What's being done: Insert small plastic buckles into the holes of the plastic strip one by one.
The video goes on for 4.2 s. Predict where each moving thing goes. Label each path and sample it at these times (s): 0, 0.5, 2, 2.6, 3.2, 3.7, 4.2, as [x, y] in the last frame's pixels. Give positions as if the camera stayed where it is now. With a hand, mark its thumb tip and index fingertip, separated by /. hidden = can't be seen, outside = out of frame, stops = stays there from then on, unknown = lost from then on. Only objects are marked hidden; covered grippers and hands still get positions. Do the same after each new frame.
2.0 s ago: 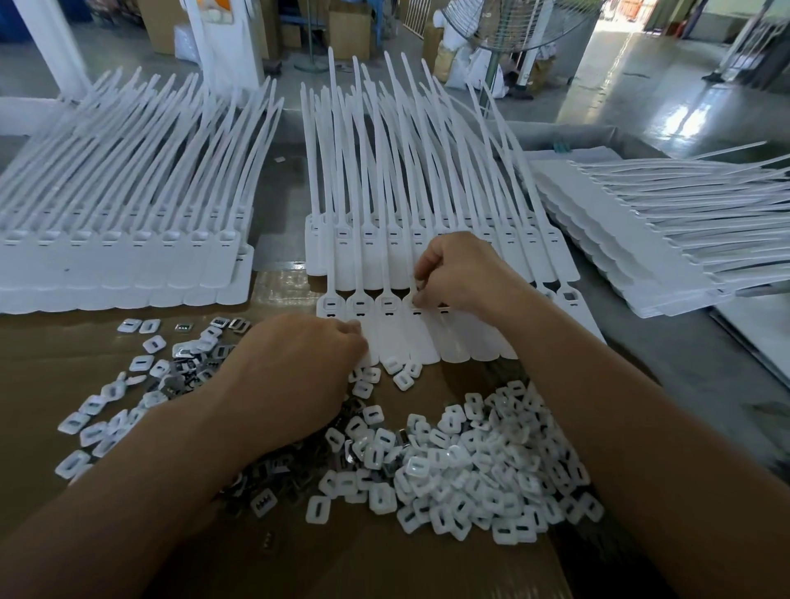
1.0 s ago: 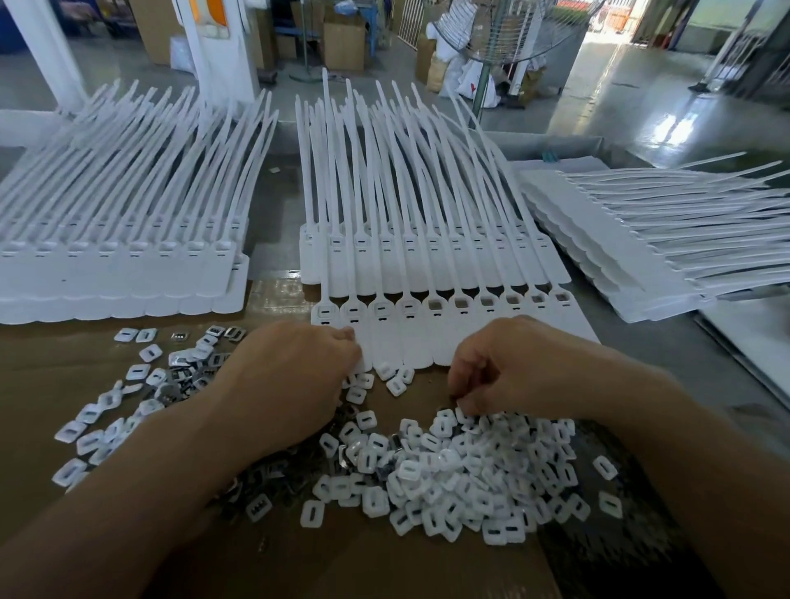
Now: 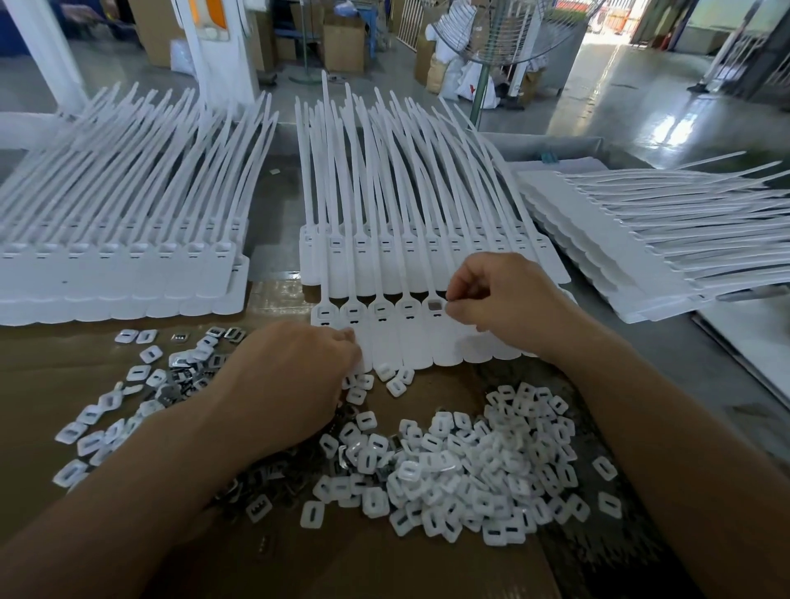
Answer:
small white plastic buckle: hidden hidden hidden hidden [484, 303] [458, 304] [457, 310]
right hand: [434, 302]/[442, 297] [430, 293]/[426, 294] [485, 379]/[485, 375] [485, 378]/[499, 390] [476, 295]/[483, 296] [457, 295]/[451, 294] [451, 299]/[449, 300]

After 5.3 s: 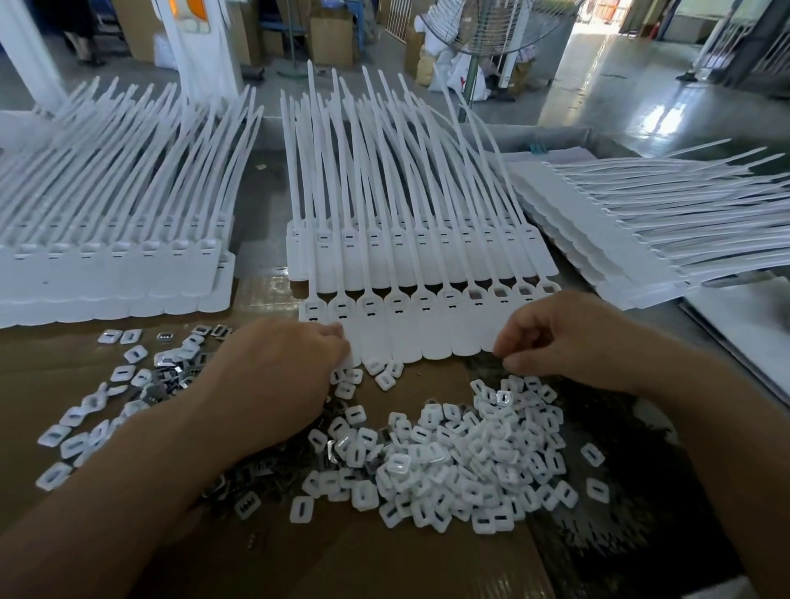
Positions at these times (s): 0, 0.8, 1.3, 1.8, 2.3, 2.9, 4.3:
small white plastic buckle: hidden [494, 292] [474, 295] stops
right hand: [489, 366]/[490, 361] [488, 286]/[489, 301] [471, 285]/[465, 286] [464, 294]/[473, 277] [460, 295]/[473, 279] [510, 351]/[516, 357] [505, 292]/[507, 281]

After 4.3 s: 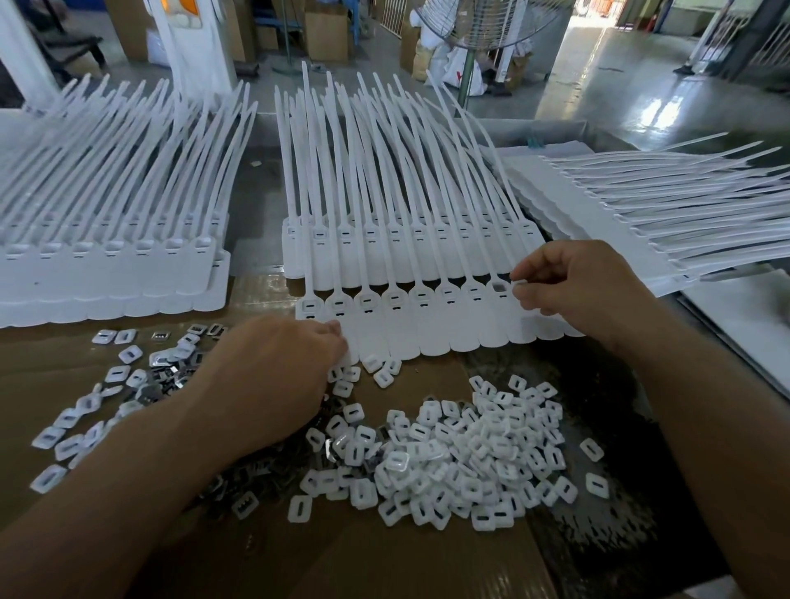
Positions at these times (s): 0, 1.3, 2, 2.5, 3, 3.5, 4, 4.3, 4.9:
small white plastic buckle: [517, 284] [496, 293] stops
small white plastic buckle: hidden hidden hidden hidden [544, 380] [557, 301] [518, 287] stops
left hand: [338, 341]/[378, 315] [341, 347]/[375, 330] [334, 340]/[372, 317] [329, 341]/[365, 323] [328, 339]/[356, 335] [321, 347]/[354, 334] [330, 343]/[368, 320] stops
right hand: [504, 289]/[506, 278] [484, 291]/[492, 278] [519, 335]/[519, 329] [540, 398]/[536, 384] [537, 389]/[534, 380] [544, 308]/[553, 300] [514, 282]/[511, 281] [511, 285]/[508, 278] [515, 280]/[516, 273]

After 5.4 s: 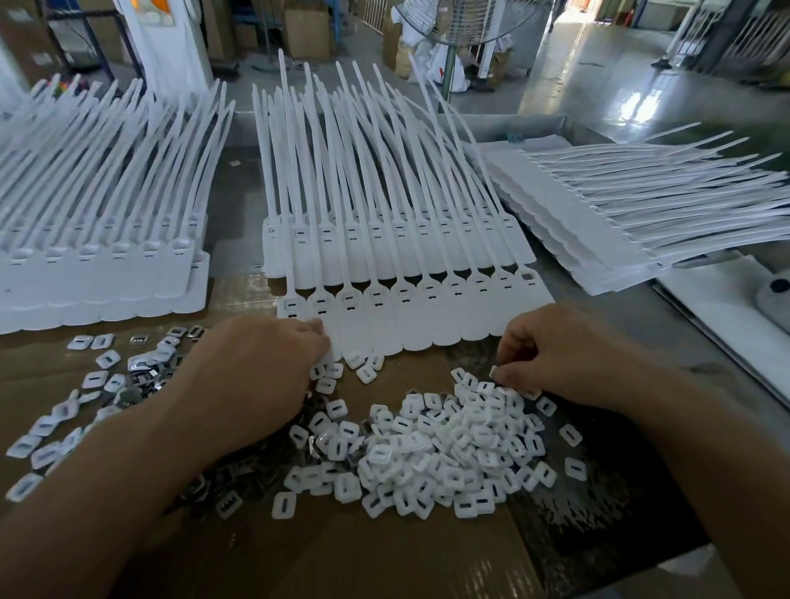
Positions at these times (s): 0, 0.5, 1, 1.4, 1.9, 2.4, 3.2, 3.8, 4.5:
white plastic strip of seal ties: [406, 311] [405, 311] [404, 311] [404, 313] [405, 315] [407, 317] [411, 300] [399, 210] [382, 225]
small white plastic buckle: [377, 296] [377, 296] [377, 296] [377, 296] [377, 296] [377, 296] [379, 284] [362, 189] [350, 215]
small white plastic buckle: [402, 293] [402, 293] [402, 293] [402, 293] [402, 293] [402, 293] [407, 284] [391, 188] [377, 213]
small white plastic buckle: [428, 290] [428, 290] [428, 290] [428, 290] [428, 290] [428, 290] [434, 281] [419, 185] [402, 212]
small white plastic buckle: [454, 288] [454, 288] [454, 288] [454, 288] [454, 288] [454, 288] [461, 278] [447, 183] [424, 211]
small white plastic buckle: [479, 284] [479, 284] [479, 284] [479, 284] [479, 284] [479, 284] [488, 273] [475, 177] [447, 210]
small white plastic buckle: [502, 282] [502, 282] [502, 282] [502, 282] [502, 282] [502, 282] [515, 267] [503, 170] [468, 207]
small white plastic buckle: [496, 373] [517, 309] [534, 258] [522, 278] [520, 280] [520, 286] [544, 260] [534, 160] [489, 206]
left hand: [315, 344]/[354, 325] [308, 342]/[348, 324] [311, 341]/[348, 321] [316, 340]/[356, 315] [315, 341]/[351, 321] [318, 341]/[354, 321] [303, 300]/[307, 247] [275, 211]/[275, 171] [267, 243]/[268, 235]
right hand: [479, 373]/[496, 371] [486, 311]/[494, 319] [537, 246]/[527, 247] [519, 275]/[514, 273] [520, 270]/[510, 262] [517, 269]/[507, 261] [536, 291]/[539, 251] [524, 194]/[537, 151] [504, 221]/[497, 214]

